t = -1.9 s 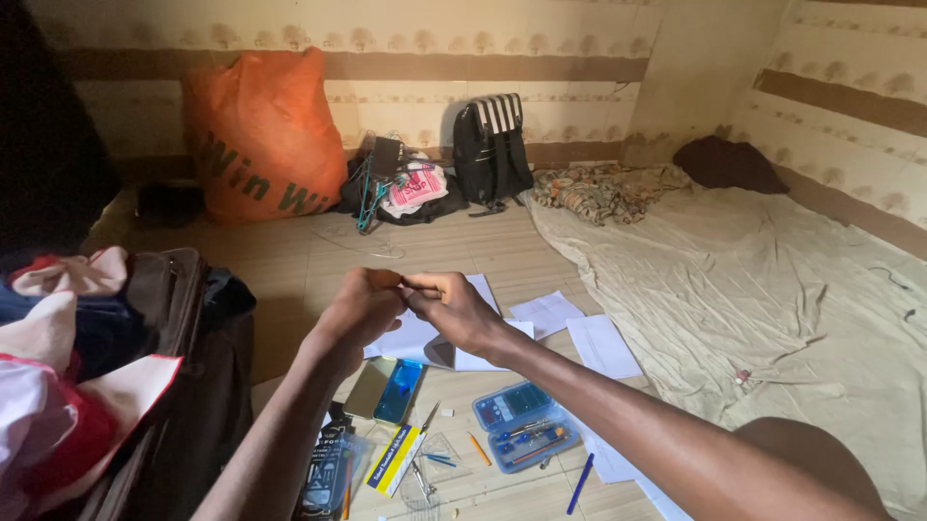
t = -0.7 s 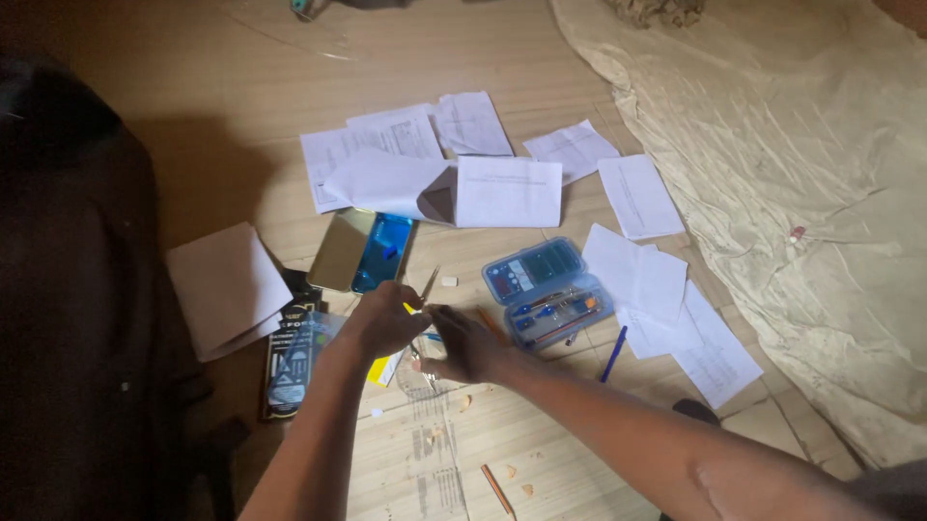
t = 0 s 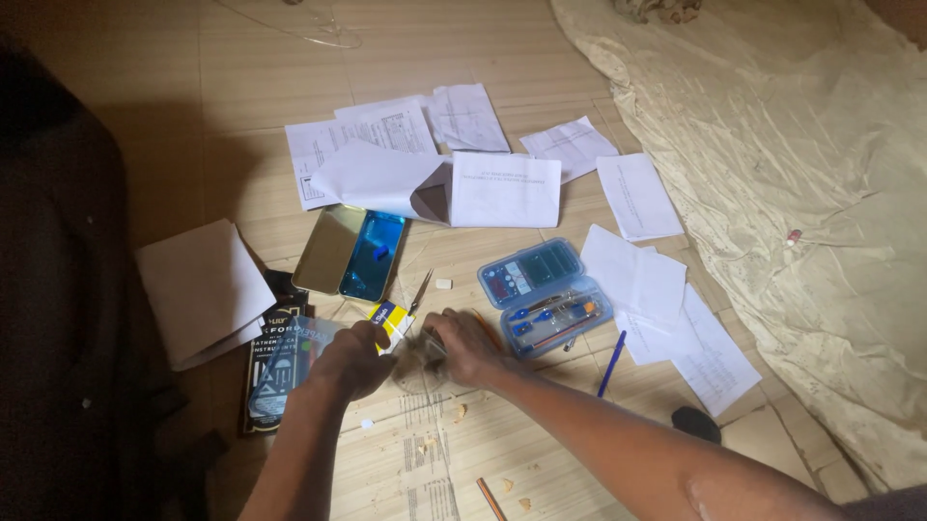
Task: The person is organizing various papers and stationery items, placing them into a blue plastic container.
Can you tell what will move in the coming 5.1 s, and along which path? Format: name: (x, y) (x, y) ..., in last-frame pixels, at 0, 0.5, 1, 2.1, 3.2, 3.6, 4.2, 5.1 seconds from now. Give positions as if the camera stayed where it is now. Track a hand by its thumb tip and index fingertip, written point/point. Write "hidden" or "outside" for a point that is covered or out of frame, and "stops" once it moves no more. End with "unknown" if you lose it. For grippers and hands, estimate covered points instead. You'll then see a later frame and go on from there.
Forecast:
left hand: (396, 361)/(381, 342) (341, 248)/(344, 262) unknown
right hand: (445, 362)/(429, 330) (352, 239)/(344, 236) unknown

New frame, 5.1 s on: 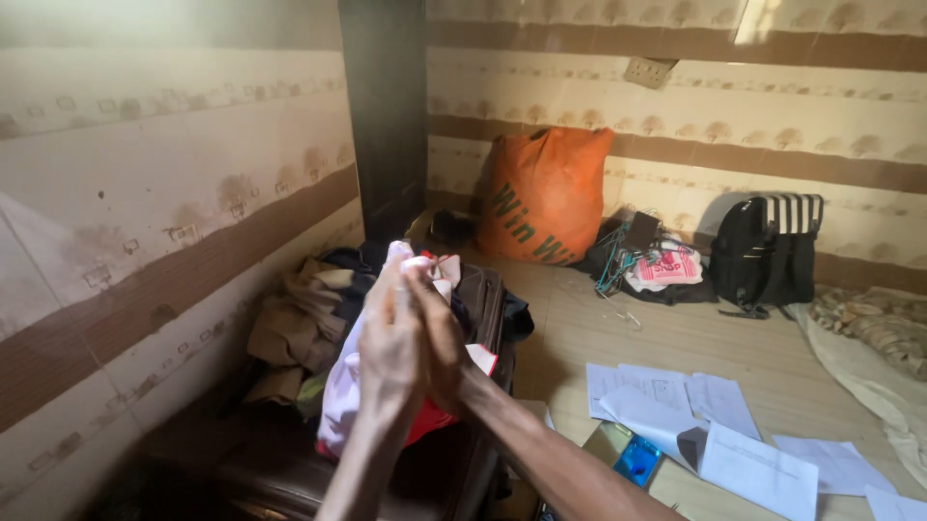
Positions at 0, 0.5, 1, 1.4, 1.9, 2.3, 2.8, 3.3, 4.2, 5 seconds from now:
clear set square with blue stripe: hidden hidden hidden hidden hidden hidden (397, 276) (428, 290) (383, 250) (334, 223)
long clear set square with blue stripe: hidden hidden hidden hidden hidden hidden (414, 291) (432, 286) (380, 243) (346, 228)
pink and red garment: (355, 384) (429, 362) (428, 370) (428, 376) (442, 402) (444, 403) (412, 384) (436, 391) (429, 399) (401, 383)
left hand: (391, 279)/(400, 259) (420, 309)/(428, 252) (408, 306)/(397, 249) (410, 291)/(393, 256) (432, 315)/(415, 291) (432, 319)/(416, 312) (388, 296)/(398, 287) (404, 338)/(411, 290) (406, 279)/(422, 269) (318, 245)/(337, 239)
right hand: (418, 279)/(392, 266) (450, 260)/(417, 249) (441, 268)/(415, 256) (447, 260)/(410, 253) (438, 268)/(409, 252) (437, 271)/(408, 266) (458, 273)/(424, 268) (439, 280)/(421, 264) (429, 272)/(398, 260) (430, 283)/(397, 272)

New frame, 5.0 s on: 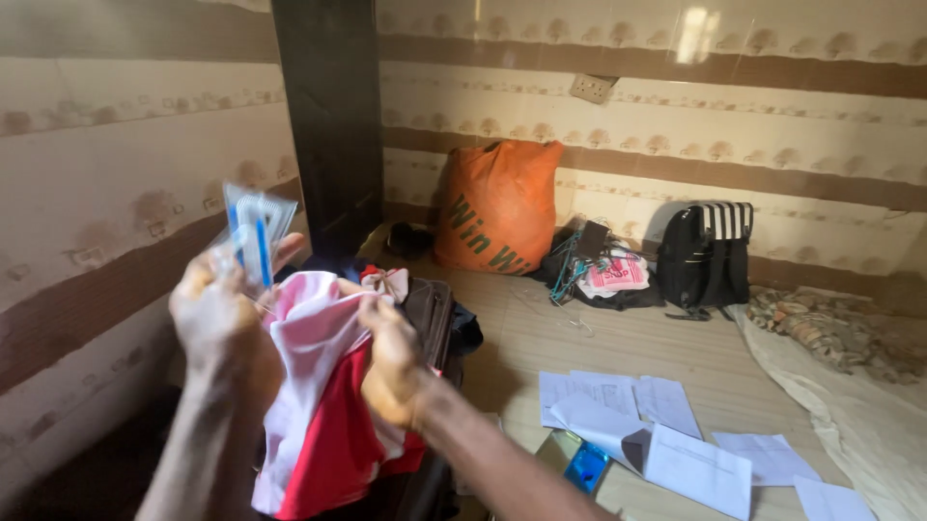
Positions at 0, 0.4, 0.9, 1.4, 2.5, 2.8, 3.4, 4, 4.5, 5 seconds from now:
clear set square with blue stripe: (249, 234) (332, 307) (257, 293) hidden (277, 258) (314, 278) (312, 313) (274, 322) (283, 307) (277, 311)
long clear set square with blue stripe: (264, 239) (351, 307) (375, 306) (377, 308) (353, 301) (350, 294) (372, 292) (356, 282) (339, 288) (339, 306)
pink and red garment: (326, 398) (341, 394) (344, 392) (346, 404) (325, 408) (323, 415) (339, 408) (337, 407) (337, 413) (342, 422)
left hand: (233, 258)/(253, 250) (331, 294)/(309, 304) (232, 294)/(233, 303) (361, 283)/(357, 277) (234, 272)/(234, 253) (295, 309)/(295, 295) (308, 313)/(301, 318) (289, 316)/(282, 307) (254, 274)/(295, 283) (297, 301)/(305, 305)
right hand: (358, 293)/(325, 284) (390, 268)/(352, 256) (393, 282)/(371, 278) (399, 280)/(357, 275) (392, 278)/(339, 273) (390, 272)/(333, 272) (412, 271)/(362, 260) (368, 275)/(355, 262) (343, 294)/(350, 267) (337, 308)/(341, 282)

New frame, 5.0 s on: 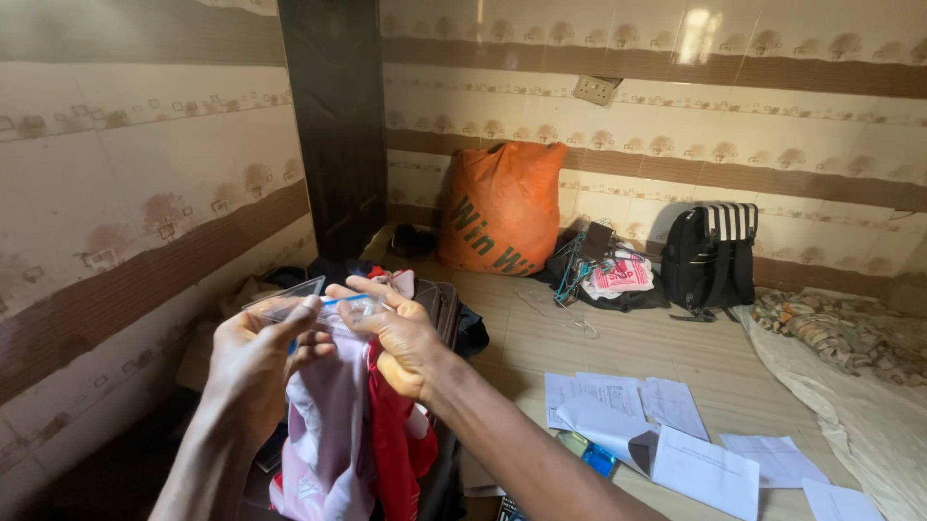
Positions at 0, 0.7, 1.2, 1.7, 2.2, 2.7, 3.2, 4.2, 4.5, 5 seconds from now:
clear set square with blue stripe: (290, 310) hidden hidden (280, 319) (281, 294) (482, 254) (669, 287) (734, 340) (772, 371) (800, 418)
long clear set square with blue stripe: (350, 305) hidden hidden (292, 302) (325, 251) (600, 245) (719, 284) (853, 352) (820, 387) (809, 384)
pink and red garment: (355, 420) (360, 425) (367, 446) (351, 436) (354, 424) (354, 424) (354, 424) hidden hidden hidden
left hand: (309, 300)/(317, 305) (299, 300)/(329, 321) (318, 301)/(335, 303) (255, 291)/(283, 310) (257, 269)/(269, 283) (477, 228)/(485, 228) (679, 281)/(656, 288) (734, 338)/(726, 350) (770, 359)/(772, 346) (801, 388)/(788, 396)
right hand: (349, 307)/(352, 282) (338, 309)/(334, 270) (336, 304)/(336, 281) (303, 291)/(296, 258) (355, 218)/(298, 230) (611, 242)/(592, 237) (709, 289)/(691, 292) (860, 358)/(850, 358) (832, 382)/(817, 375) (840, 404)/(819, 374)

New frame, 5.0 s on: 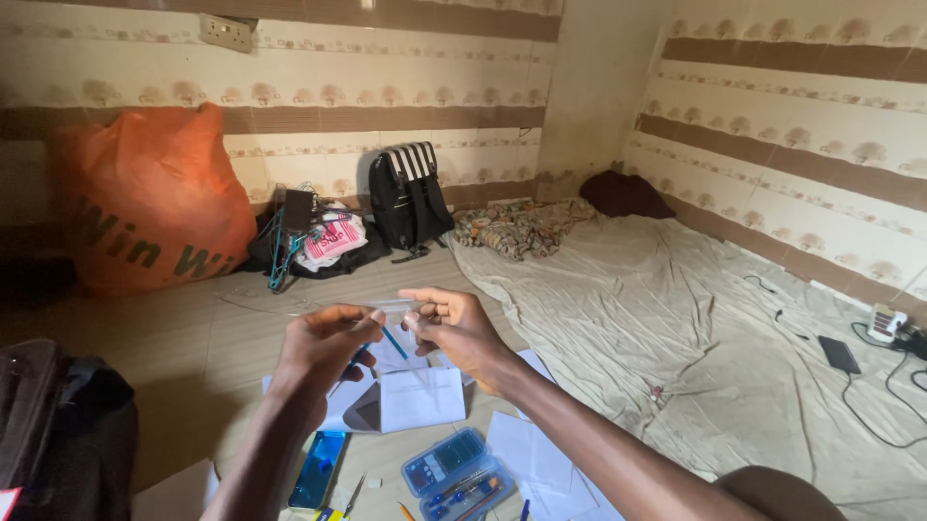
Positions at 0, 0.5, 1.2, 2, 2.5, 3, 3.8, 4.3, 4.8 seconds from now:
clear set square with blue stripe: (388, 344) (392, 376) (411, 407) (425, 441) (423, 446) (416, 448) (342, 384) (229, 317) (236, 289)
long clear set square with blue stripe: (388, 311) (412, 383) (424, 406) (439, 441) (438, 445) (427, 447) (355, 378) (257, 289) (261, 273)
blue plastic geometry case: (456, 479) (456, 479) (456, 479) (457, 459) (457, 460) (462, 462) (414, 395) (371, 333) (280, 366)
left hand: (380, 319)/(379, 327) (377, 351)/(376, 362) (412, 410)/(407, 401) (422, 449)/(424, 448) (418, 460)/(416, 439) (411, 450)/(405, 438) (326, 389)/(331, 377) (202, 321)/(205, 305) (225, 309)/(211, 282)
right hand: (406, 321)/(399, 297) (437, 355)/(433, 353) (471, 429)/(468, 436) (472, 486)/(480, 495) (481, 473)/(481, 487) (486, 477)/(486, 479) (451, 399)/(446, 401) (428, 308)/(421, 300) (367, 311)/(343, 299)

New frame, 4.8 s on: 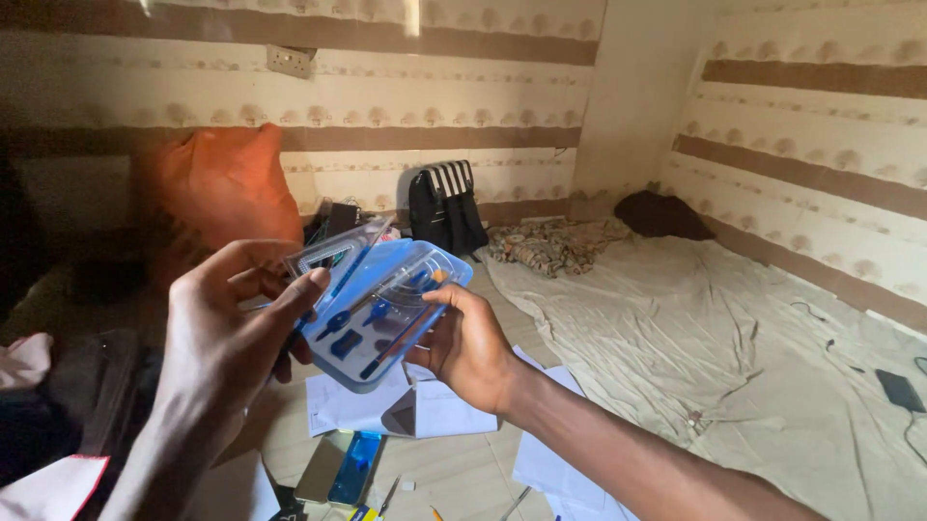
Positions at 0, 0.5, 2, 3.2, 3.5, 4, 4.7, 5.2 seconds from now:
clear set square with blue stripe: (330, 263) (327, 318) (354, 338) (348, 372) (341, 373) (320, 395) (316, 304) (317, 287)
long clear set square with blue stripe: (350, 250) (354, 310) (370, 324) (359, 353) (352, 351) (331, 372) (318, 394) (316, 390)
blue plastic geometry case: (384, 313) (376, 323) (367, 332) (347, 355) (343, 357) (323, 376) stops
left hand: (324, 277)/(308, 258) (344, 310)/(335, 304) (301, 267)/(318, 245) (317, 288)/(345, 264) (320, 298)/(330, 300) (350, 322)/(320, 304) (327, 303)/(306, 300) (313, 279)/(303, 302)
right hand: (431, 293)/(408, 284) (414, 294)/(392, 301) (417, 295)/(389, 313) (396, 308)/(356, 328) (388, 310)/(353, 326) (368, 322)/(337, 335) (361, 327)/(327, 343) (365, 314)/(334, 335)

